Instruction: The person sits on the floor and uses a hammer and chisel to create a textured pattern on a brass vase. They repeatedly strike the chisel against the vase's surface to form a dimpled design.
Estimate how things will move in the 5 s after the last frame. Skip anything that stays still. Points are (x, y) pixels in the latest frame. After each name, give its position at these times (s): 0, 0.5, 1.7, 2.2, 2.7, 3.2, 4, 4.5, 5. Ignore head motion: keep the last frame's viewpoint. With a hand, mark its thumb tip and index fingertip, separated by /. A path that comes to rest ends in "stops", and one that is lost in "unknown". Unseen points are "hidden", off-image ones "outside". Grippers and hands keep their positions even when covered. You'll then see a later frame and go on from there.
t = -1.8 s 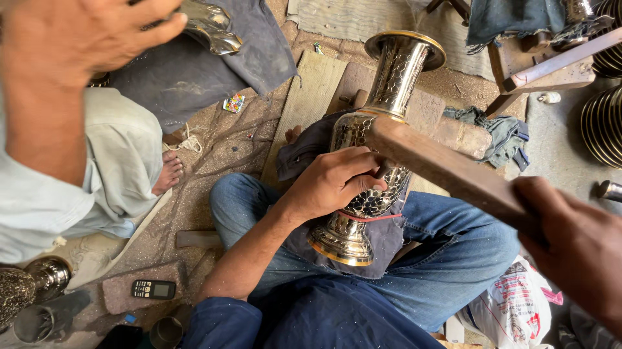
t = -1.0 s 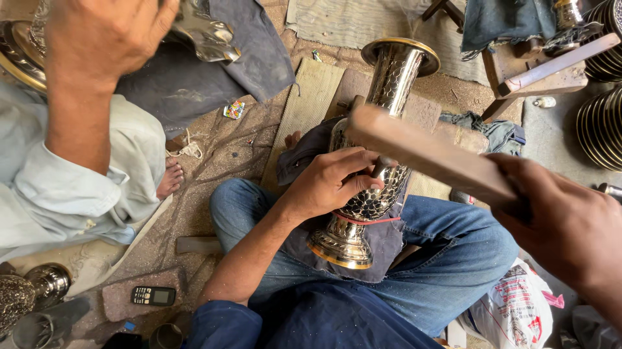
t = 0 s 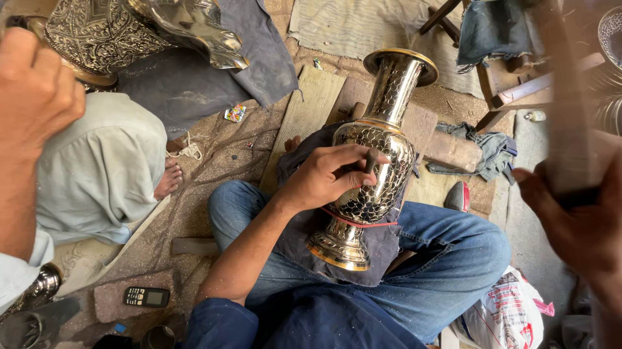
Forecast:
wooden striking stick: (567, 107) (432, 166) (587, 174) (453, 137) (436, 168) (461, 181) (455, 164) (416, 124) (416, 152)
small metal chisel: (370, 163) (372, 170) (372, 162) (374, 161) (373, 170) (381, 166) (360, 155) (363, 154) (366, 162)
left hand: (375, 183)/(385, 161) (375, 185)/(387, 163) (375, 182)/(385, 160) (375, 183)/(389, 160) (377, 186)/(391, 161) (376, 188)/(380, 163) (367, 176)/(370, 155) (367, 178)/(372, 154) (368, 176)/(378, 155)
right hand: (509, 179)/(537, 173) (472, 204)/(477, 175) (513, 189)/(521, 182) (477, 197)/(506, 173) (483, 208)/(493, 188) (501, 236)/(523, 210) (503, 209)/(496, 166) (467, 198)/(474, 156) (478, 194)/(480, 165)

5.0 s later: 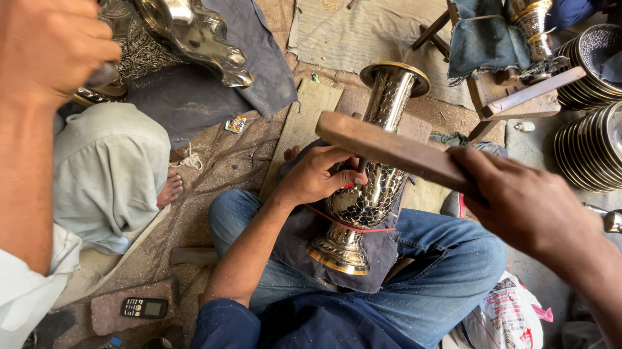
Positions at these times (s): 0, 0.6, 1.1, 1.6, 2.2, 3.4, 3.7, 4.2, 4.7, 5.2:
wooden striking stick: (408, 157) (433, 120) (421, 148) (424, 157) (470, 143) (545, 140) (438, 163) (463, 167) (493, 164) (462, 164)
small metal chisel: (362, 165) (368, 162) (371, 164) (371, 166) (365, 151) (369, 153) (367, 157) (372, 154) (335, 156) (345, 174)
left hand: (364, 179)/(372, 159) (363, 180)/(374, 154) (366, 184)/(376, 163) (366, 186)/(378, 162) (367, 170)/(374, 148) (366, 172)/(375, 148) (367, 173)/(376, 149) (368, 174)/(376, 147) (345, 174)/(351, 158) (353, 189)/(354, 175)
right hand: (467, 195)/(467, 168) (464, 177)/(479, 137) (462, 188)/(464, 150) (471, 196)/(466, 158) (478, 203)/(508, 167) (477, 183)/(484, 166) (492, 207)/(506, 193) (501, 227)/(518, 198) (482, 224)/(510, 208) (473, 218)/(495, 195)

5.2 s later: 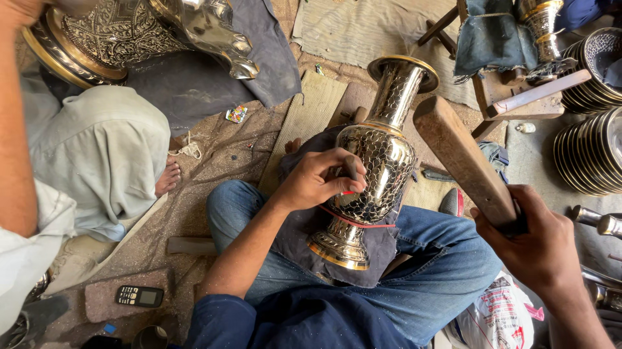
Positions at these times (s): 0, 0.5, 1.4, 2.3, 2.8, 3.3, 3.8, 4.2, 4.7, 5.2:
wooden striking stick: (468, 165) (451, 178) (450, 204) (535, 209) (554, 228) (431, 187) (435, 198) (472, 202) (466, 222) (487, 238)
small metal chisel: (351, 170) (370, 180) (371, 182) (381, 183) (383, 185) (376, 188) (379, 188) (382, 188) (378, 191) (382, 194)
left hand: (359, 185)/(360, 171) (372, 197)/(377, 175) (370, 197)/(374, 179) (374, 201)/(388, 173) (372, 204)/(388, 177) (371, 204)/(386, 178) (369, 205)/(381, 181) (369, 205)/(387, 182) (370, 203)/(392, 182) (370, 205)/(393, 184)
right hand: (477, 219)/(500, 198) (490, 219)/(504, 191) (500, 252)/(521, 240) (500, 244)/(533, 234) (473, 220)/(490, 212) (470, 218)/(480, 199) (467, 220)/(482, 212) (479, 254)/(506, 230) (499, 267)/(517, 239) (504, 275)/(534, 238)

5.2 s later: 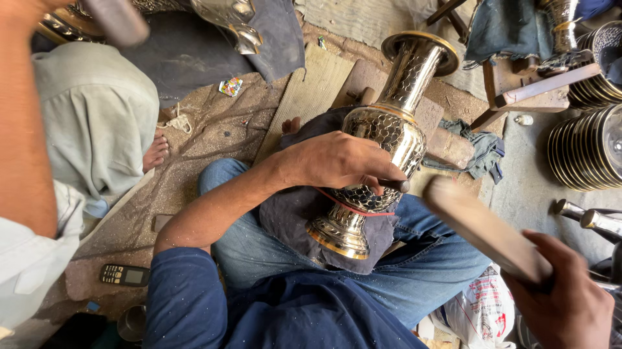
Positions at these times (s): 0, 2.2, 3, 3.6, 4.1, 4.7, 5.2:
wooden striking stick: (491, 233) (417, 193) (434, 187) (433, 185) (433, 184) (464, 197) (429, 161)
small metal chisel: (394, 184) hidden (185, 278) (178, 275) (230, 186) (347, 169) (348, 175)
left hand: (379, 195)/(408, 175) (223, 297)/(196, 278) (220, 289)/(183, 270) (214, 281)/(188, 274) (238, 188)/(235, 180) (360, 182)/(364, 160) (363, 183)/(362, 161)
right hand: (504, 270)/(540, 236) (424, 226)/(431, 209) (422, 220)/(438, 219) (421, 218)/(436, 215) (421, 212)/(437, 210) (418, 233)/(429, 212) (470, 212)/(476, 167)

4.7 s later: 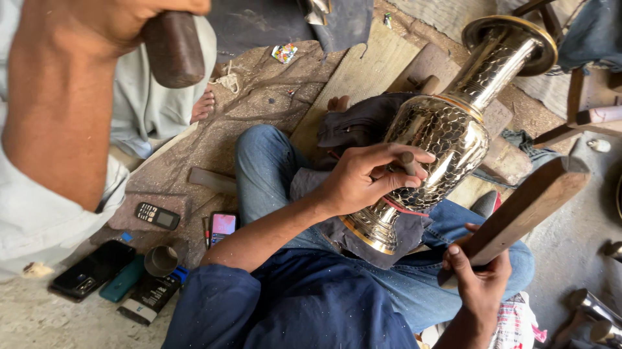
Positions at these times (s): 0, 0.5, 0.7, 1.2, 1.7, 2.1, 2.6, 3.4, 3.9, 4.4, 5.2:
wooden striking stick: (515, 221) (489, 174) (512, 139) (484, 156) (460, 179) (460, 193) (457, 192) (478, 205) (471, 189) (497, 185) (494, 107)
small metal chisel: (403, 163) (402, 170) (401, 164) (398, 175) hidden hidden hidden hidden hidden (425, 179) (391, 172)
left hand: (414, 180)/(424, 157) (416, 181)/(423, 158) (413, 182)/(420, 161) (413, 184)/(415, 171) (409, 184)/(412, 169) (408, 184)/(409, 171) (411, 188)/(417, 170) (412, 191)/(421, 177) (417, 192)/(429, 174) (421, 191)/(430, 174) (405, 185)/(404, 174)
right hand: (453, 246)/(470, 227) (522, 239)/(544, 193) (525, 223)/(556, 169) (541, 238)/(574, 172) (521, 232)/(552, 175) (536, 241)/(547, 196) (530, 246)/(553, 219) (548, 258)/(571, 229) (526, 238)/(559, 220) (545, 243)/(565, 224) (490, 208)/(518, 172)

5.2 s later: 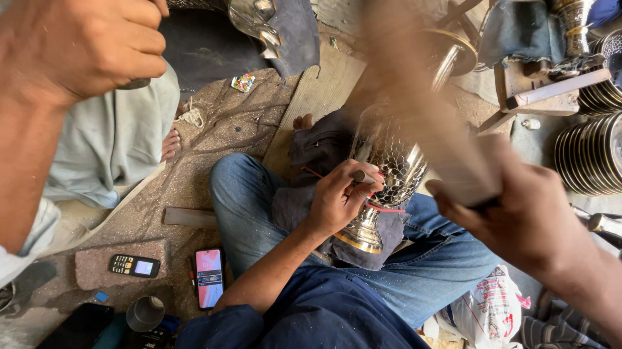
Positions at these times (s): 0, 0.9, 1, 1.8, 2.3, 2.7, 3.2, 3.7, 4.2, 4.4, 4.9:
wooden striking stick: (432, 107) (409, 176) (414, 171) (453, 199) (447, 184) (437, 188) (450, 224) (581, 157) (391, 128) (376, 113) (391, 149)
small metal chisel: (362, 178) hidden hidden hidden (379, 179) (374, 175) (368, 170) (361, 164) (359, 166) stops
left hand: (376, 188)/(373, 178) (377, 189)/(377, 177) (376, 188)/(375, 177) (376, 191)/(380, 176) (378, 190)/(382, 178) (378, 193)/(385, 179) (377, 190)/(385, 179) (373, 177)/(375, 157) (371, 180)/(373, 159) (369, 181)/(371, 166) (370, 182)/(372, 170)
right hand: (450, 192)/(465, 157) (485, 196)/(495, 178) (483, 198)/(502, 172) (512, 229)/(528, 206) (494, 225)/(516, 212) (492, 234)/(516, 221) (507, 261)/(527, 246) (499, 223)/(518, 213) (464, 184)/(473, 152) (468, 191)/(482, 178) (479, 194)/(487, 181)

